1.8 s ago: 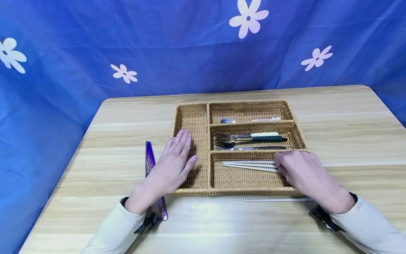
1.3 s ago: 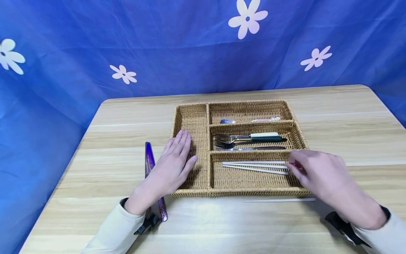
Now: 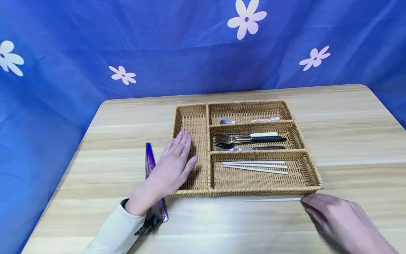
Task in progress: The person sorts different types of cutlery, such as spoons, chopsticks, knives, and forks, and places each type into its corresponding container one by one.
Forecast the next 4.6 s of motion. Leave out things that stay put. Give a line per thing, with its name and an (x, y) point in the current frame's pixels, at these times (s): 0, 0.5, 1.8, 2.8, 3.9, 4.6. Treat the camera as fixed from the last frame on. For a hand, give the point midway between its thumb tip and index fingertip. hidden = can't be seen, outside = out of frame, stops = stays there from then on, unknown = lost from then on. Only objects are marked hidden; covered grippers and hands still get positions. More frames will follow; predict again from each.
white chopstick: (280, 200) (287, 209) (278, 210) (261, 168) (257, 165) (256, 165)
right hand: (291, 206) (298, 216) (296, 212) (296, 177) (275, 174) (266, 171)

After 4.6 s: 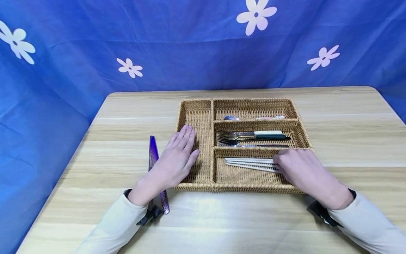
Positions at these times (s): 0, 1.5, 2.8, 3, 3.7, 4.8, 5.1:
iridescent purple table knife: (157, 162) (157, 162) (157, 162) (157, 162) (157, 162) (160, 174) (160, 173)
right hand: (269, 169) (299, 138) (298, 142) stops

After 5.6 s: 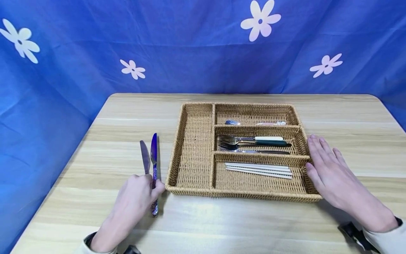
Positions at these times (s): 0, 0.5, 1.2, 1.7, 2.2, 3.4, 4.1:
iridescent purple table knife: (155, 173) (151, 162) (195, 142) (203, 151) (204, 151) (208, 152) (208, 152)
left hand: (146, 188) (142, 180) (181, 158) (189, 165) (191, 169) (185, 158) (133, 174)

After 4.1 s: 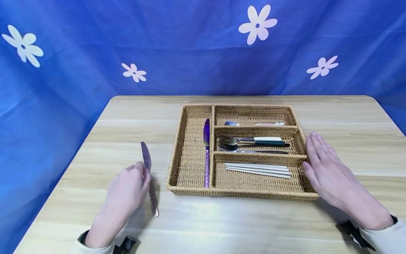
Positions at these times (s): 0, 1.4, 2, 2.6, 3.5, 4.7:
silver table knife with patterned handle: (150, 178) (151, 169) (154, 166) (160, 165) (187, 147) (200, 145)
left hand: (135, 174) (137, 174) (141, 170) (144, 170) (171, 152) (183, 149)

